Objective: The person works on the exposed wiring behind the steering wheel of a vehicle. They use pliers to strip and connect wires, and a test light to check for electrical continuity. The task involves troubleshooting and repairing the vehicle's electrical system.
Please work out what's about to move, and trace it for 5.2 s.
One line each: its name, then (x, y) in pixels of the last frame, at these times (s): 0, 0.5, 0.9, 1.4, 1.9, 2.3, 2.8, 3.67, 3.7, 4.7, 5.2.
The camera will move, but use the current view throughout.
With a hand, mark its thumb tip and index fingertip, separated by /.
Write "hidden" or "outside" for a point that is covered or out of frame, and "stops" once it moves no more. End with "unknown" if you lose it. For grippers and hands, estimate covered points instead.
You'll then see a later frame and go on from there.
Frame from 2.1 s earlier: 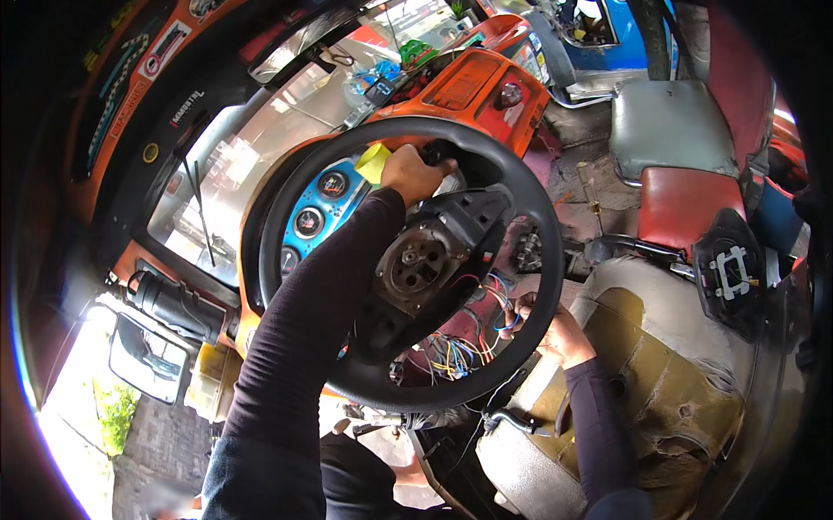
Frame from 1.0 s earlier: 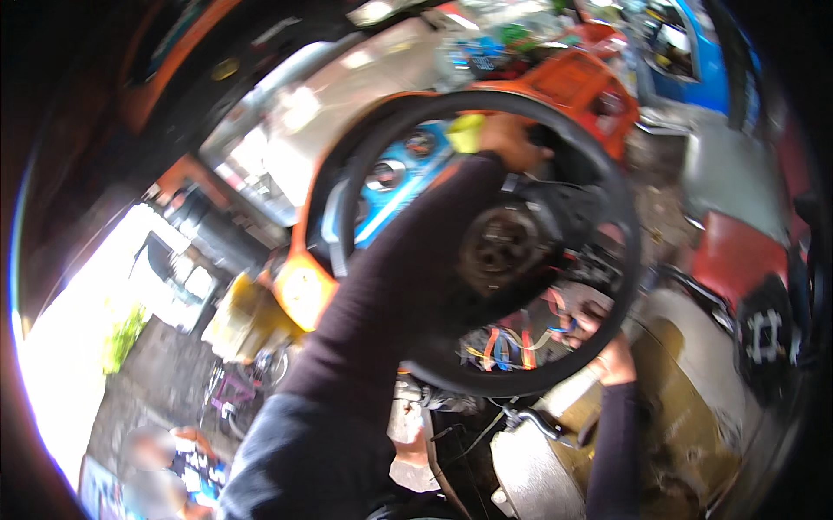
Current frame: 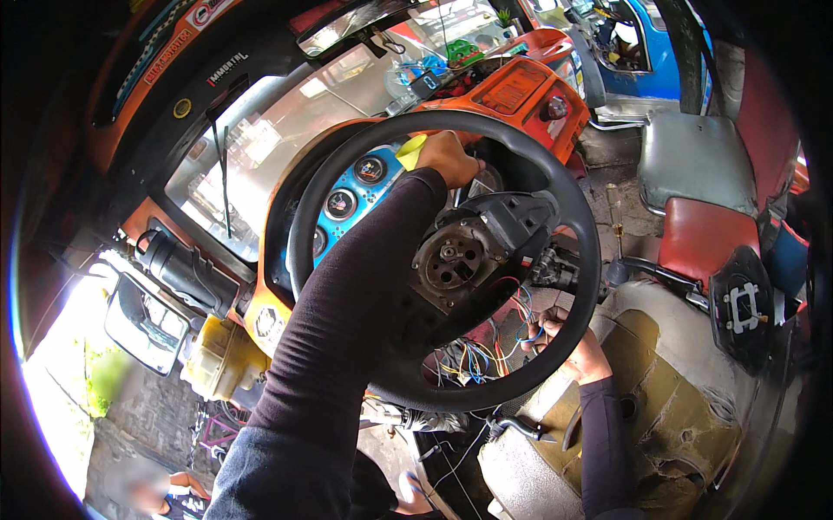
black steering column stalk lever: (489, 169) (491, 175) (473, 182) (450, 191) (446, 186) (476, 153) (471, 155) (456, 184) (454, 184) (468, 160) (473, 170)
thin gray jumper wire: (484, 429) (482, 429) (469, 437) (483, 428) (482, 429) (521, 394) (489, 420) (487, 427) (486, 428) (492, 420) (487, 427)
left hand: (482, 164)/(477, 138) (492, 166)/(467, 153) (466, 152)/(460, 147) (463, 145)/(436, 135) (461, 162)/(439, 154) (480, 171)/(469, 145) (484, 164)/(459, 165) (470, 156)/(444, 152) (468, 157)/(441, 149) (471, 166)/(471, 147) (482, 156)/(472, 150)
right hand: (549, 323)/(551, 328) (554, 320)/(548, 324) (549, 322)/(546, 327) (554, 319)/(548, 324) (546, 323)/(541, 318) (545, 326)/(537, 317) (545, 322)/(536, 318) (547, 329)/(540, 325) stops

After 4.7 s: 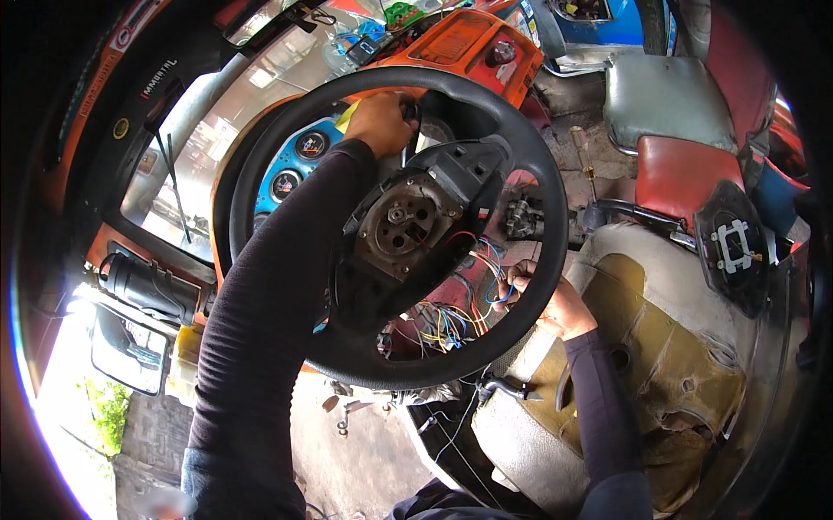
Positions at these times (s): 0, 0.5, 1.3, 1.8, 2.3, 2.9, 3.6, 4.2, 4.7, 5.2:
black steering column stalk lever: (411, 120) (418, 129) (416, 119) (401, 135) (389, 139) (387, 152) (389, 133) stops
black test light with coiled cord: (505, 389) (505, 389) (505, 389) (505, 389) (505, 389) (505, 389) (503, 395) (478, 363) (483, 355) (490, 341)
bundle of multicolored wires: (497, 279) (497, 280) (497, 280) (498, 280) (498, 280) (491, 275) (510, 291) (502, 293) (505, 290) (509, 289)
thin gray jumper wire: (478, 387) (473, 396) (473, 397) (472, 396) (474, 393) (482, 377) (513, 344) (506, 361) stops
left hand: (415, 125)/(414, 106) (425, 112)/(416, 109) (423, 120)/(402, 138) (422, 118)/(395, 125) (400, 116)/(383, 124) (399, 137)/(374, 127) (509, 408)/(515, 380) (491, 336)/(489, 316) (509, 321)/(507, 302) (521, 332)/(522, 304)
right hand: (521, 278)/(515, 277) (520, 283)/(516, 279) (519, 284)/(515, 279) (519, 283)/(520, 280) (519, 282)/(517, 280) (516, 282)/(510, 282) (507, 275)/(500, 277) (507, 276)/(497, 278) (505, 279)/(493, 268) (507, 276)/(499, 274)

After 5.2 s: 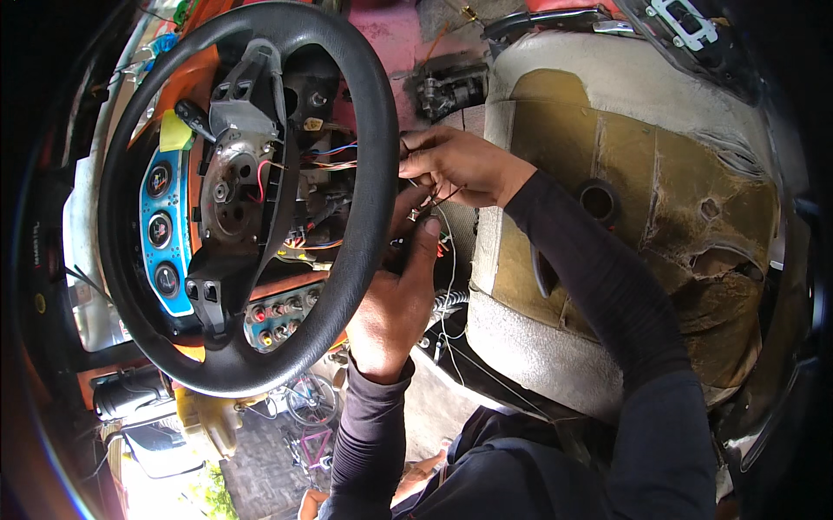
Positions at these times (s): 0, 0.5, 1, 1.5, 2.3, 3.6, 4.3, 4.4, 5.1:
black test light with coiled cord: (394, 260) (393, 265) (449, 296) (450, 294) (473, 294) (489, 268) (486, 269) (492, 269) (449, 363)
bundle of multicolored wires: (407, 179) (400, 177) (371, 161) (372, 167) (373, 166) (372, 167) (375, 166) (375, 165) (409, 179)
thin gray jumper wire: (453, 260) (454, 259) (449, 360) (446, 356) hidden hidden hidden hidden hidden
left hand: (434, 227)/(417, 192) (428, 234)/(405, 202) (431, 231)/(449, 213) (431, 228)/(444, 210) (430, 227)/(453, 203) (435, 204)/(461, 195) (435, 207)/(457, 199) (444, 206)/(466, 201) (437, 288)/(456, 280)
right hand: (395, 166)/(386, 169) (395, 165)/(388, 171) (399, 162)/(386, 168) (402, 163)/(382, 167) (402, 167)/(384, 167) (399, 170)/(384, 173) (400, 171)/(387, 173) (402, 168)/(385, 169) (425, 153)/(418, 157)

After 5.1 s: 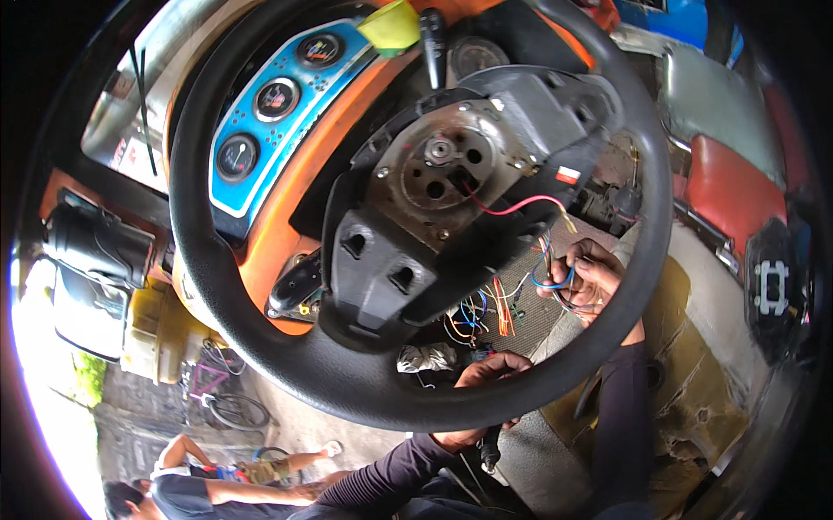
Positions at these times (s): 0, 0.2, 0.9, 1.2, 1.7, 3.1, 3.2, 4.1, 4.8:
black test light with coiled cord: (492, 435) (513, 356) (538, 305) (542, 301) (544, 308) (493, 384) (488, 399) (572, 378) (463, 341)
bundle of multicolored wires: (553, 270) (574, 278) (553, 268) (559, 265) (566, 271) (527, 235) (530, 242) (526, 243) (544, 258)
thin gray jumper wire: hidden hidden hidden hidden hidden (527, 383) (556, 342) hidden (553, 337)
left hand: (517, 370)/(530, 371) (514, 304)/(527, 316) (520, 238)/(525, 235) (546, 242)/(544, 240) (554, 254)/(559, 247) (494, 334)/(495, 330) (496, 358)/(502, 349) (597, 325)/(601, 334) (497, 294)/(498, 289)
right hand: (583, 263)/(573, 260) (603, 260)/(590, 256) (582, 258)/(574, 253) (588, 255)/(583, 253) (585, 256)/(583, 255) (585, 241)/(580, 247) (587, 243)/(582, 249) (588, 242)/(583, 244) (598, 229)/(596, 234)

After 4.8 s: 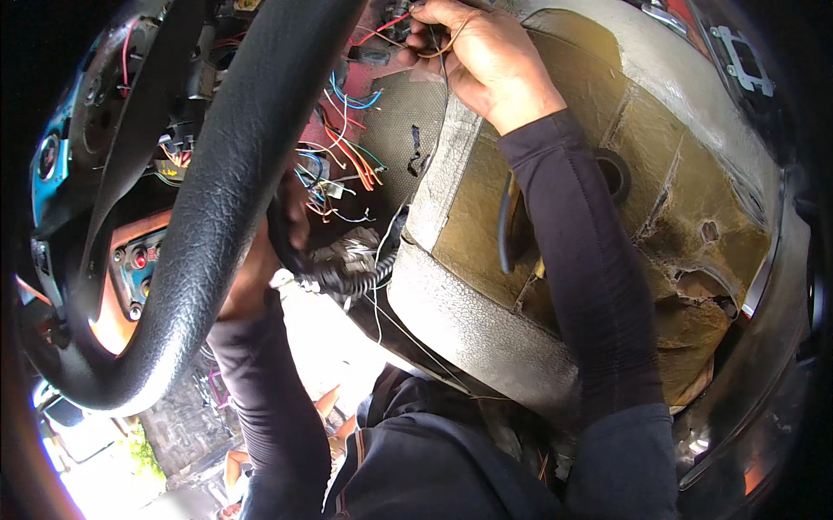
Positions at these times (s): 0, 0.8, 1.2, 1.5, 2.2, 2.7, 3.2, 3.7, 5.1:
black test light with coiled cord: (281, 234) (305, 158) (306, 70) (243, 229) (380, 221) (400, 167) (396, 155) (392, 112) (331, 220)
bundle of multicolored wires: (358, 78) (318, 79) (322, 63) (283, 164) (320, 53) (329, 42) (323, 39) (345, 55) (340, 182)
thin gray jumper wire: (427, 169) (418, 179) (382, 290) (374, 325) (371, 286) (438, 136) (457, 111) hidden (423, 34)
left hand: (286, 154)/(302, 147) (293, 64)/(314, 69) (330, 61)/(335, 69) (211, 139)/(252, 135) (357, 83)/(389, 101) (375, 81)/(371, 69) (361, 69)/(370, 65) (370, 80)/(392, 88) (326, 162)/(366, 157)
right hand: (419, 8)/(418, 15) (447, 1)/(447, 3) (460, 5)/(449, 4) (456, 14)/(443, 14) (436, 13)/(429, 13) (412, 23)/(404, 26) (446, 14)/(440, 15) (474, 5)/(467, 3) unknown

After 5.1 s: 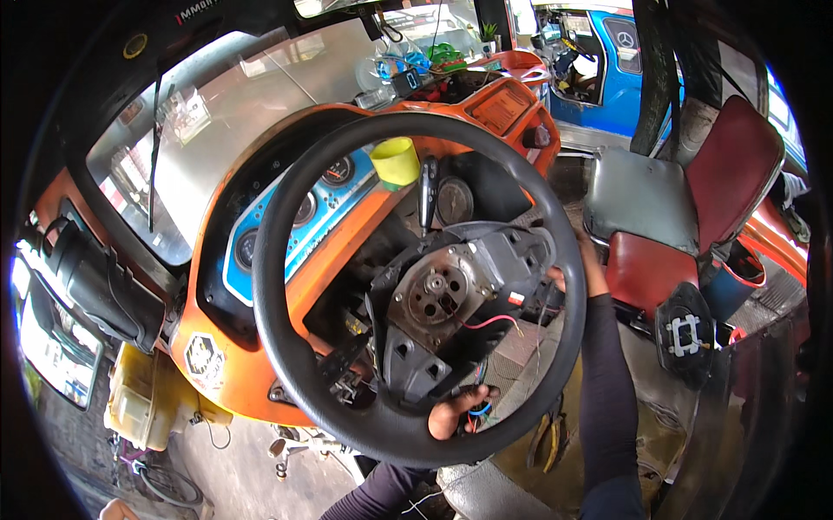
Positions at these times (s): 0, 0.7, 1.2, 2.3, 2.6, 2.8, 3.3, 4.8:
black steering column stalk lever: (428, 191) (457, 203) hidden hidden hidden hidden hidden hidden
black test light with coiled cord: (466, 416) (457, 436) (469, 402) (476, 424) (470, 427) (461, 442) (486, 475) (524, 482)
bundle of multicolored wires: (479, 400) (472, 412) (479, 356) (486, 338) (481, 329) (472, 333) stops
thin gray jumper wire: (538, 344) (506, 351) hidden (517, 446) (518, 449) (523, 462) (485, 463) (431, 509)
left hand: (484, 390)/(493, 393) (477, 387)/(482, 398) (484, 386)/(482, 380) (496, 372)/(496, 371) (483, 372)/(487, 374) (473, 393)/(473, 393) (507, 466)/(512, 457) (509, 441)/(505, 441)
right hand: (563, 222)/(542, 216) (458, 167)/(454, 171) (585, 307)/(569, 298) (533, 388)/(531, 385) (556, 397)/(541, 382) (550, 416)/(540, 400) (517, 456)/(519, 446) (497, 501)/(513, 473)

